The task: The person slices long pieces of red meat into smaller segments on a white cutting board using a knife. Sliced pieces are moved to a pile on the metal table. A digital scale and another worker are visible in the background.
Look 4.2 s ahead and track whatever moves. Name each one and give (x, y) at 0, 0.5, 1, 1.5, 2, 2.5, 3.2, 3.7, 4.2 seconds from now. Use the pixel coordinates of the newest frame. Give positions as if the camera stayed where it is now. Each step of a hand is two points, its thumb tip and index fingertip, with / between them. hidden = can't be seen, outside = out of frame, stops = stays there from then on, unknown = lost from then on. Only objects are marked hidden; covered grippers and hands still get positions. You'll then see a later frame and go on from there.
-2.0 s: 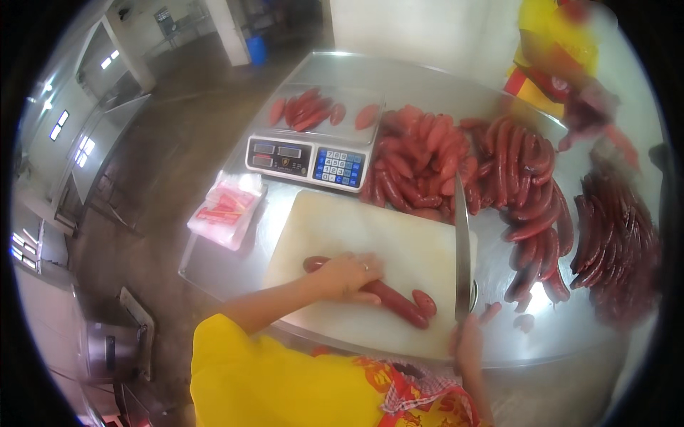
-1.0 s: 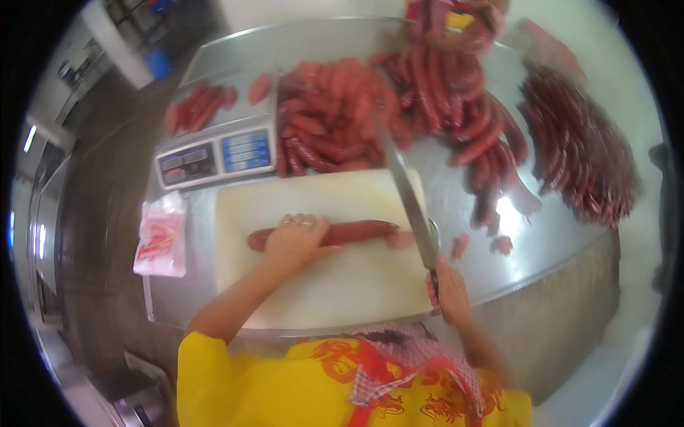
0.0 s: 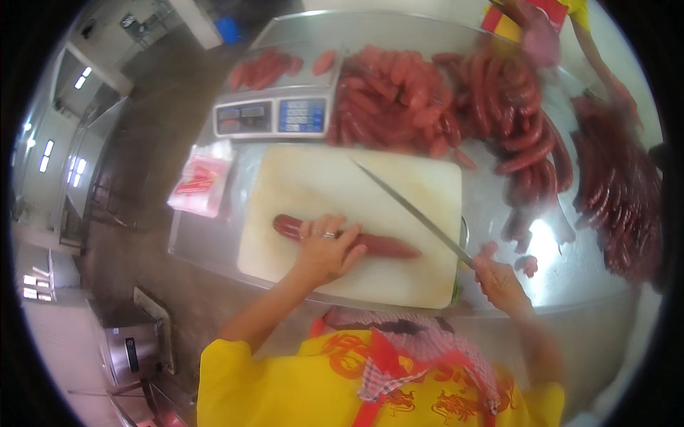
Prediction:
long kitchen knife: (433, 227) (426, 268) (386, 251) (365, 238) (347, 226) (334, 223) (343, 243) (322, 228) (302, 218)
long red sausage: (346, 239) (349, 236) (345, 236) (333, 236) (325, 232) (317, 231) (309, 229) (301, 226) (297, 226)
left hand: (363, 251)/(357, 229) (379, 257)/(375, 247) (373, 256)/(371, 249) (359, 255)/(356, 248) (353, 252)/(348, 242) (345, 249)/(338, 240) (326, 246)/(319, 238) (316, 241)/(312, 234) (306, 240)/(304, 233)
right hand: (479, 258)/(478, 278) (488, 304)/(504, 313) (445, 283)/(460, 295) (421, 274)/(439, 286) (398, 262)/(417, 274) (381, 258)/(402, 270) (387, 278)/(412, 289) (365, 264)/(388, 274) (348, 258)/(368, 262)

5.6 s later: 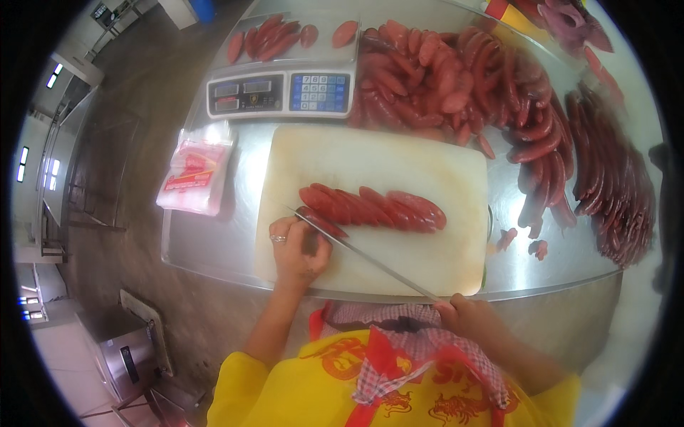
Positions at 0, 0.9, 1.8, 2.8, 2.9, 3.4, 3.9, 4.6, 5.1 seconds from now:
long kitchen knife: (383, 267) (461, 277) (543, 273) (488, 227) (476, 228) (445, 237) (447, 252) (492, 287) (442, 251)
long red sausage: hidden hidden (536, 170) (361, 219) (371, 220) (384, 236) (387, 249) (394, 247) (405, 249)
bunch of red sausage slices: (372, 209) (396, 207) (400, 54) (400, 54) (400, 54) (400, 54) hidden hidden hidden
dark sausage end scrap: hidden hidden hidden hidden hidden hidden hidden (483, 222) (499, 231)
left hand: (317, 235)/(312, 226) (405, 194)/(384, 171) (528, 172)/(526, 164) (320, 242)/(313, 214) (335, 247)/(327, 215) (408, 248)/(395, 222) (407, 255)/(410, 230) (417, 254)/(416, 221) (431, 253)/(423, 223)
right hand: (433, 302)/(442, 299) (488, 288)/(478, 322) (546, 290)/(521, 308) (509, 268)/(487, 296) (503, 270)/(484, 297) (475, 280)/(478, 285) (473, 287)/(482, 289) (493, 332)/(479, 344) (458, 307)/(463, 310)

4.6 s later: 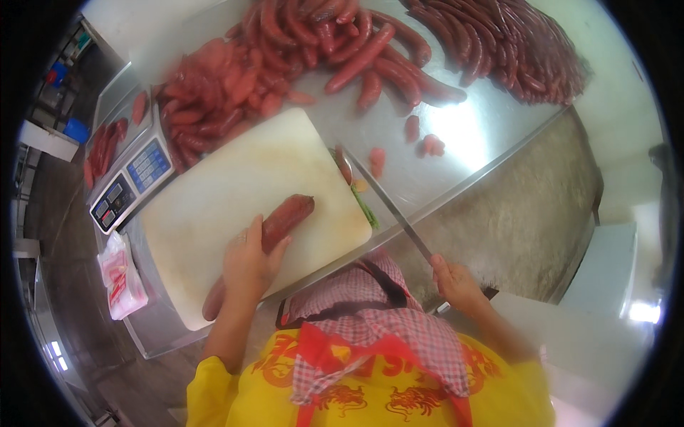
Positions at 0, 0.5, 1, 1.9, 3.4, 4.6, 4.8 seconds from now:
long kitchen knife: (399, 217) (310, 221) (343, 217) (336, 215) (295, 226) (238, 233) (277, 241)
long red sausage: (256, 248) (266, 244) (270, 237) (256, 239) (238, 241) (220, 250) (214, 252)
dark sausage end scrap: (343, 164) (361, 158) stops
thin sausage scrap: hidden hidden (327, 174) (388, 129) stops
left hand: (285, 239)/(261, 214) (292, 232)/(270, 210) (295, 232)/(270, 205) (294, 244)/(283, 235) (292, 238)/(279, 233) (268, 249)/(253, 242) (256, 250)/(240, 244)
right hand: (428, 261)/(429, 277) (360, 261)/(380, 258) (386, 253)/(390, 279) (398, 229)/(410, 233) (351, 235)/(376, 232) (288, 239)/(320, 236) (331, 245)/(363, 246)

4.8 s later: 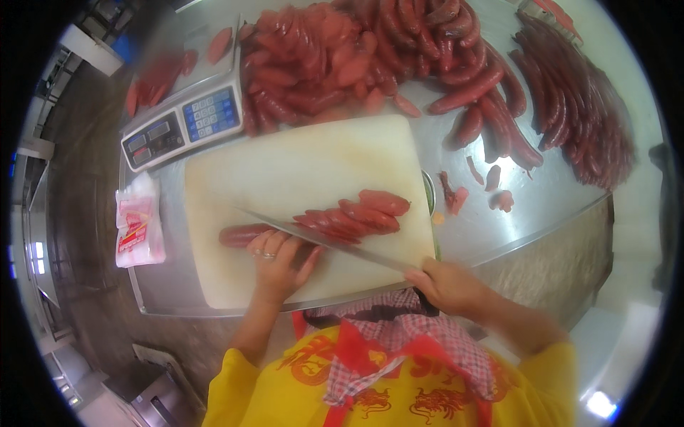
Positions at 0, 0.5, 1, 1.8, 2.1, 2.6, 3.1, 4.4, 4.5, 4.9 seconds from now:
long kitchen knife: (342, 247) (305, 231) (275, 224) (324, 259) (254, 225) (249, 228) (242, 230) (434, 242) (432, 247) (394, 143)
long red sausage: (269, 237) (266, 236) (262, 237) (249, 236) (247, 236) (243, 238) (240, 238) hidden hidden hidden
bunch of red sausage slices: (355, 217) (355, 217) (355, 217) (355, 217) (355, 217) (355, 217) (355, 217) (356, 191) (351, 193) (315, 67)
left hand: (315, 247)/(304, 239) (306, 250)/(296, 241) (297, 251)/(288, 243) (272, 251)/(265, 241) (268, 249)/(258, 240) (261, 249)/(253, 243) (255, 250)/(247, 243) (349, 197)/(315, 172) (365, 209)/(320, 180) (347, 82)/(293, 49)
right hand: (402, 272)/(422, 276) (365, 260)/(390, 264) (333, 251)/(362, 257) (379, 291)/(409, 293) (309, 251)/(341, 259) (306, 255)/(336, 258) (295, 259)/(325, 261) (463, 252)/(461, 292) (460, 255)/(459, 294) (412, 136)/(418, 186)

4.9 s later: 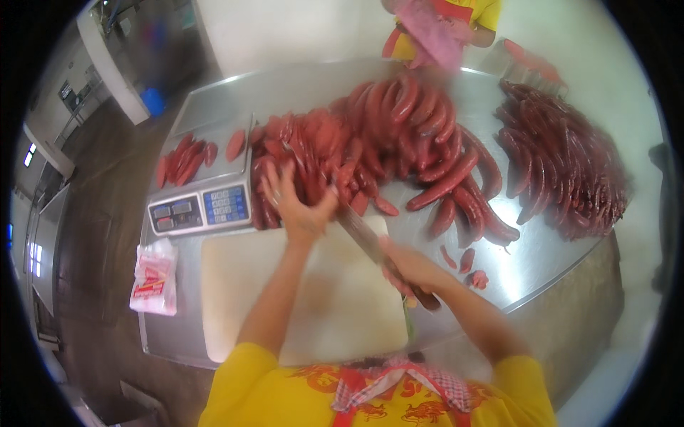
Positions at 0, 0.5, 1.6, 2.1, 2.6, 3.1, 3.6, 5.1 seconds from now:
long kitchen knife: (369, 241) (432, 230) (441, 264) (363, 321) (322, 309) (322, 315) (309, 295) (345, 331)
long red sausage: (445, 181) (445, 181) (310, 317) (289, 315) (287, 319) (284, 318) (268, 313) (278, 318)
bunch of red sausage slices: (312, 171) (308, 135) (299, 143) (299, 143) (299, 143) (299, 143) hidden hidden
left hand: (332, 190)/(290, 162) (318, 127)/(297, 109) (275, 321)/(268, 303) (328, 330)/(324, 322) (331, 333)/(324, 330) (329, 332)/(322, 329) (339, 321)/(330, 319) (323, 331)/(319, 327)
right hand: (382, 235)/(390, 276) (450, 259)/(435, 291) (458, 313)/(435, 338) (415, 343)/(430, 348) (371, 325)/(389, 330) (371, 336)/(389, 342) (355, 314)/(371, 318) (397, 356)/(418, 365)

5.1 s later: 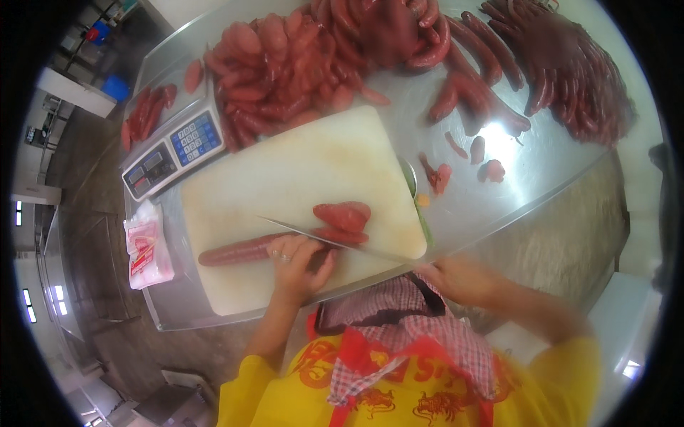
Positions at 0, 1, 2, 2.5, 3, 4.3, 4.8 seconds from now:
long kitchen knife: (353, 247) (361, 262) (305, 241) (279, 237) (266, 234) (302, 272) (277, 267)
long red sausage: (273, 247) (262, 249) (244, 253) (240, 251) (236, 253) (219, 257) (215, 259)
left hand: (328, 252)/(321, 247) (312, 255)/(301, 250) (287, 259)/(280, 256) (284, 259)/(275, 253) (271, 259)/(262, 257) (244, 266)/(235, 260) (231, 265)/(222, 260)
right hand: (418, 269)/(442, 278) (423, 289)/(449, 290) (370, 268)/(396, 270) (338, 270)/(364, 264) (333, 262)/(344, 256) (360, 292)/(381, 292) (331, 294)/(363, 294)

